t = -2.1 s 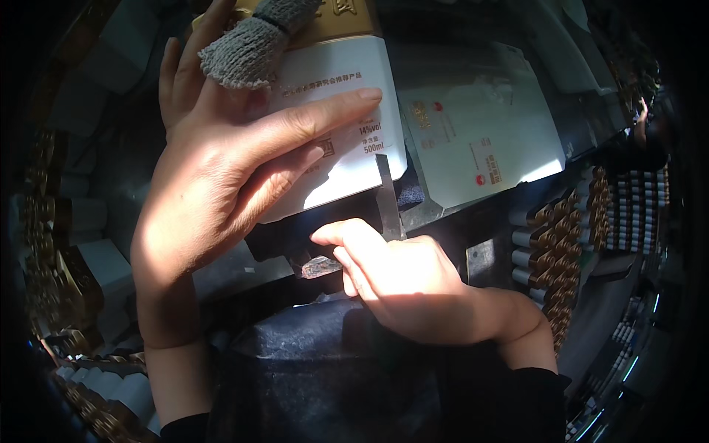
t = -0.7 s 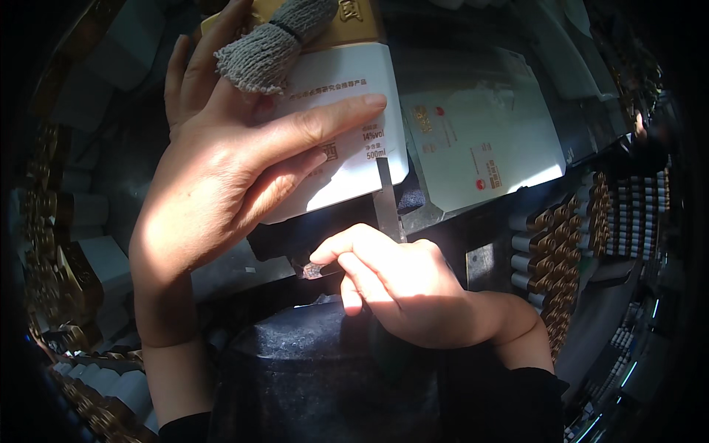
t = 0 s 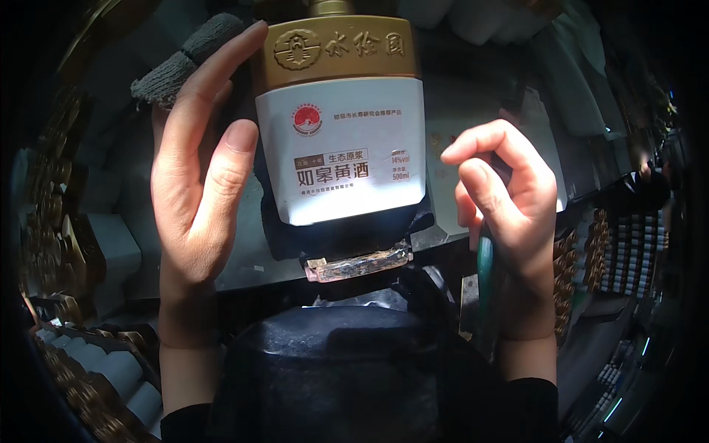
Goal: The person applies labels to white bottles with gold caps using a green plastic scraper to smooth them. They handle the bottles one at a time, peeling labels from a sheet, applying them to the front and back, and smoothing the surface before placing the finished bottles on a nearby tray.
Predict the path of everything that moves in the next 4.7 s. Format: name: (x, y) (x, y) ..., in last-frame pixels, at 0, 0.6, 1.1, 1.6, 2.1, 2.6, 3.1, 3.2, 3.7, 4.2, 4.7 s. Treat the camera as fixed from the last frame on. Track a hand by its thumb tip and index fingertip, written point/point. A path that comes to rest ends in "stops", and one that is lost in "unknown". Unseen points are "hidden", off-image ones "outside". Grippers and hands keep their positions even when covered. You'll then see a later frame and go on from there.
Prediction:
white bottle with gold top: (341, 116) (338, 112) (337, 114) (339, 112) (326, 106) (323, 113) (331, 112) (329, 116) (334, 112) stops
green plastic scraper: (485, 266) (451, 238) (450, 234) (510, 89) (303, 165) (366, 65) (408, 224) (443, 137) (295, 230) (380, 144) (453, 264)
thin metal blade: hidden hidden hidden hidden (459, 243) (516, 210) (549, 189) (590, 131) (560, 162) (532, 186) (509, 205)
rolled grey cloth: (186, 64) (211, 107) (211, 107) (215, 114) (205, 132) (203, 131) (206, 126) (212, 128) (205, 147) (226, 137) (191, 154)
left hand: (254, 139)/(247, 42) (320, 177)/(251, 73) (317, 168)/(246, 75) (330, 193)/(252, 81) (268, 182)/(235, 99) (238, 168)/(243, 102) (249, 158)/(244, 103) (255, 162)/(243, 105) (248, 175)/(228, 115) (276, 161)/(256, 105) (277, 211)/(248, 126)
right hand: (454, 167)/(448, 163) (394, 156)/(434, 144) (400, 156)/(434, 142) (527, 45)/(505, 47) (337, 198)/(298, 195) (381, 131)/(357, 105) (452, 206)/(445, 202) (449, 167)/(449, 162) (329, 169)/(295, 167) (418, 176)/(485, 155) (438, 285)/(432, 260)

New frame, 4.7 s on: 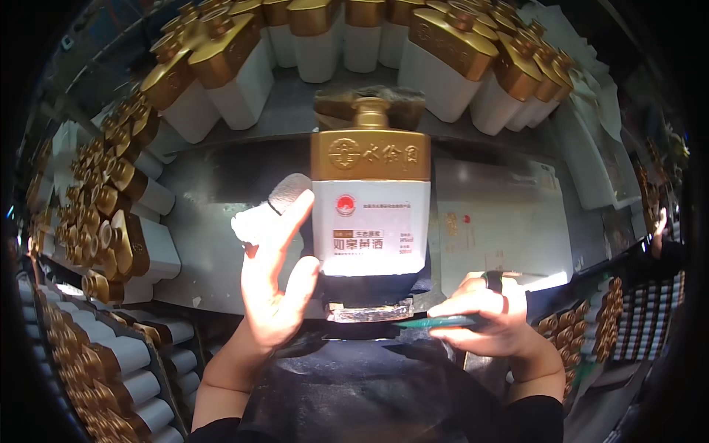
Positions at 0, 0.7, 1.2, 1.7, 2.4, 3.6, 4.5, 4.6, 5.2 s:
green plastic scraper: (443, 322) (475, 316) (534, 298) (526, 294) (522, 299) (457, 267) (459, 264) (460, 262) (465, 266)
thin metal blade: (494, 281) (513, 266) (545, 246) (548, 242) (541, 239) (463, 129) hidden hidden hidden
rolled grey cloth: (271, 208) (274, 167) (268, 156) (317, 294) hidden (297, 157) stops
left hand: (324, 262)/(315, 200) (306, 225)/(273, 157) (295, 202)/(265, 147) (362, 346)/(379, 259) (303, 330)/(305, 293) (382, 229)/(327, 137) (382, 232)/(338, 141) stops
right hand: (431, 337)/(427, 316) (476, 322)/(474, 302) (532, 259)/(516, 271) (530, 253)/(518, 261) (522, 256)/(510, 263) (424, 206)/(442, 194) (421, 205)/(444, 194) (422, 205)/(447, 193) (426, 209)/(446, 192)

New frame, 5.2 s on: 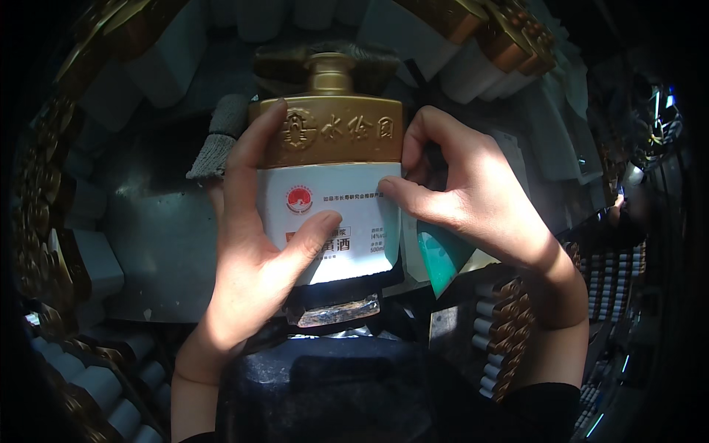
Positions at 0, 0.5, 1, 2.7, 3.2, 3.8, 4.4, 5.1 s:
white bottle with gold top: (330, 186) (330, 185) (329, 184) (297, 184) (287, 184) stops
green plastic scraper: (443, 257) (448, 256) (476, 198) (497, 240) (483, 279) (490, 281) (485, 300) (490, 294)
thin metal blade: hidden hidden hidden (534, 216) (497, 224) (512, 232) (510, 268) (519, 269)
rolled grey cloth: (218, 138) (219, 137) (206, 169) hidden hidden hidden hidden hidden
small text label strip: hidden hidden hidden hidden (483, 213) (477, 218) (488, 250) (490, 257)
left hand: (346, 226)/(274, 110) (344, 227)/(272, 112) (318, 247)/(246, 131) (180, 179)/(184, 133) (168, 163)/(162, 123) (163, 160)/(160, 118) (143, 168)/(141, 129) (134, 166)/(132, 122)
right hand: (392, 190)/(415, 167) (396, 182)/(416, 169) (497, 146)/(462, 164) (509, 224)/(500, 223) (479, 240)/(479, 219) (491, 246)/(491, 227) (490, 271)/(497, 258) (492, 268)/(501, 257)

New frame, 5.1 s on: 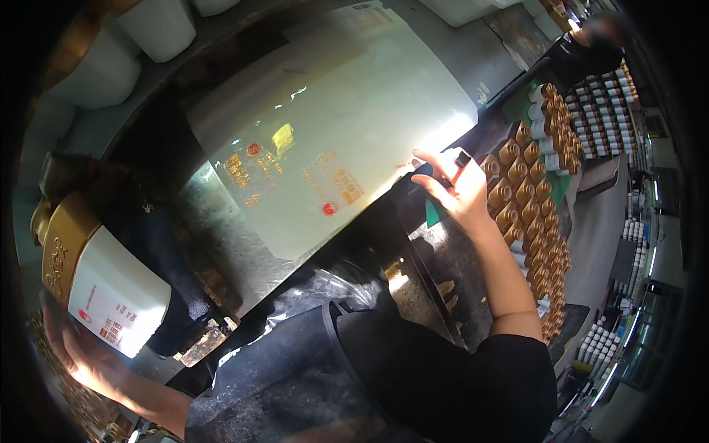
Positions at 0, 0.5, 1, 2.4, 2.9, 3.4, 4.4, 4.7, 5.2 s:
green plastic scraper: (432, 214) (448, 220) (106, 293) (88, 233) (90, 231) (95, 229) (127, 279) (215, 262) (302, 239)
thin metal blade: (461, 162) (464, 134) (47, 170) (33, 134) (34, 135) (35, 131) (73, 110) (187, 80) (288, 78)
rolled grey cloth: hidden (43, 302) (26, 280) (32, 192) (31, 192) (31, 187) (40, 251) (31, 260) (39, 261)
small text label strip: (408, 165) (403, 181) hidden (62, 220) (62, 222) (62, 218) hidden hidden hidden
left hand: (60, 326)/(45, 303) (63, 319)/(45, 297) (41, 288)/(38, 260) (59, 236)/(57, 209) (57, 238)/(60, 211) (60, 237)/(60, 214) (52, 275)/(48, 234) (52, 289)/(45, 238) (42, 284)/(55, 242)
right hand: (418, 178)/(423, 157) (420, 172)/(422, 170) (93, 201)/(40, 223) (57, 214)/(73, 202) (58, 215)/(74, 202) (61, 208)/(75, 190) (93, 224)/(70, 176) (169, 182)/(153, 147) (248, 166)/(237, 137)

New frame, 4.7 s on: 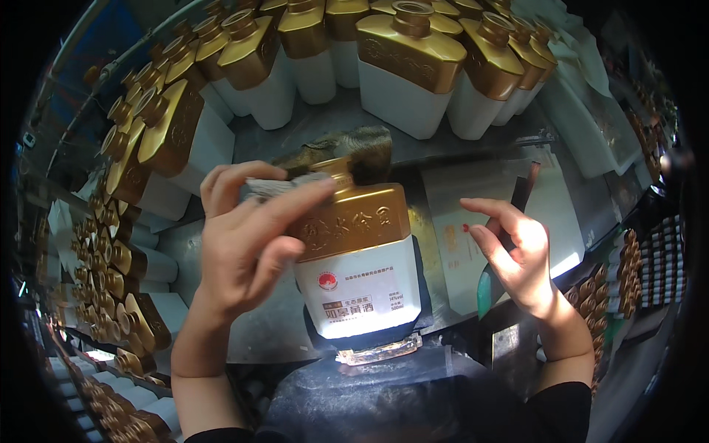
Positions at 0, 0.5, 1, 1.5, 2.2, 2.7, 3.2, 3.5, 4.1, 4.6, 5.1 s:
white bottle with gold top: (354, 257) (354, 257) (354, 257) (354, 257) (325, 337) (529, 369) (545, 371) (548, 365) hidden hidden hidden
white bottle with gold top: (150, 319) (150, 319) (150, 319) (150, 319) (150, 319) (150, 319) (150, 319) (150, 319) (150, 319) (153, 321) (172, 312)
green plastic scraper: (485, 291) (511, 297) (517, 322) (509, 314) (390, 329) (532, 419) (541, 383) (547, 373) (581, 348) (575, 250) (553, 268)
thin metal blade: (524, 190) (540, 210) (526, 229) (510, 200) hidden hidden hidden hidden hidden hidden hidden
rolled grey cloth: (286, 187) (269, 193) (298, 189) (265, 192) hidden hidden hidden hidden (446, 282) hidden hidden
left hand: (322, 238)/(325, 186) (273, 217)/(293, 191) (307, 226)/(325, 189) (283, 210)/(300, 184) (184, 259)/(230, 211) (539, 329)/(544, 274) (543, 233)/(539, 193) (531, 204)/(532, 167) (445, 323)/(489, 303) (163, 319)/(133, 345) (162, 322)/(144, 323)
right hand: (472, 231)/(467, 202) (502, 245)/(495, 223) (497, 270)/(488, 266) (478, 252)/(466, 246) (309, 359)/(300, 308) (557, 383)/(557, 378) (561, 372)/(554, 378) (564, 362)/(556, 371) (600, 311)/(578, 306) (578, 240)/(567, 220) (572, 234)/(558, 235)

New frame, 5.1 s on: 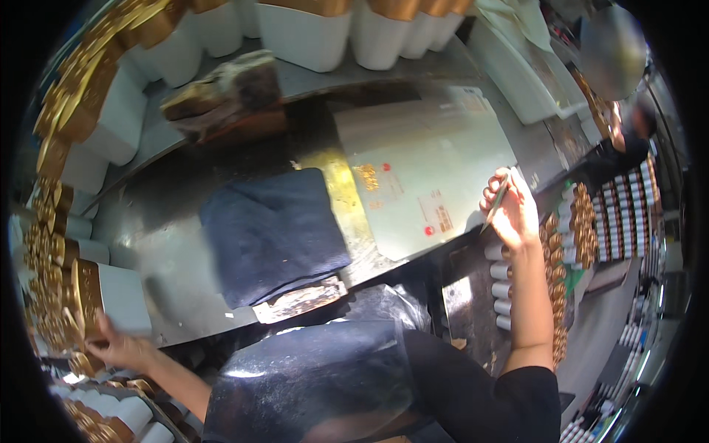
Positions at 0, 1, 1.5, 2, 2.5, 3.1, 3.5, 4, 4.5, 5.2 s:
white bottle with gold top: (109, 301) (202, 244) (205, 222) (211, 210) (209, 209) (245, 203) (250, 200) (250, 187) (241, 194) (247, 192)
green plastic scraper: (495, 205) (482, 179) (482, 228) (501, 253) (515, 238) (510, 213) (489, 252) (485, 234) (337, 277) (351, 257)
thin metal blade: hidden (493, 139) (490, 175) (523, 208) (522, 192) (516, 146) (490, 57) (495, 124) (354, 139) hidden
rolled grey cloth: hidden hidden hidden hidden hidden hidden (166, 212) (154, 207) (140, 201) (140, 191)
clear barcode label: (474, 105) (468, 112) (464, 175) (504, 200) (504, 211) (492, 164) (378, 212) (446, 184) (243, 226) (247, 216)
left hand: (99, 312)/(87, 318) (142, 215)/(156, 199) (141, 218)/(154, 189) (136, 207)/(136, 181) (128, 207)/(120, 173) (269, 304)/(293, 290) (278, 277)/(191, 191) (205, 196)/(209, 159) (240, 254)/(165, 160) (238, 218)/(165, 146)
right hand: (512, 169)/(497, 170) (477, 147)/(472, 132) (479, 198)/(474, 173) (511, 215)/(509, 200) (513, 208)/(508, 216) (511, 161)/(523, 162) (427, 158)/(446, 163) (467, 164)/(483, 165) (297, 193)/(309, 197) (277, 203)/(311, 118)

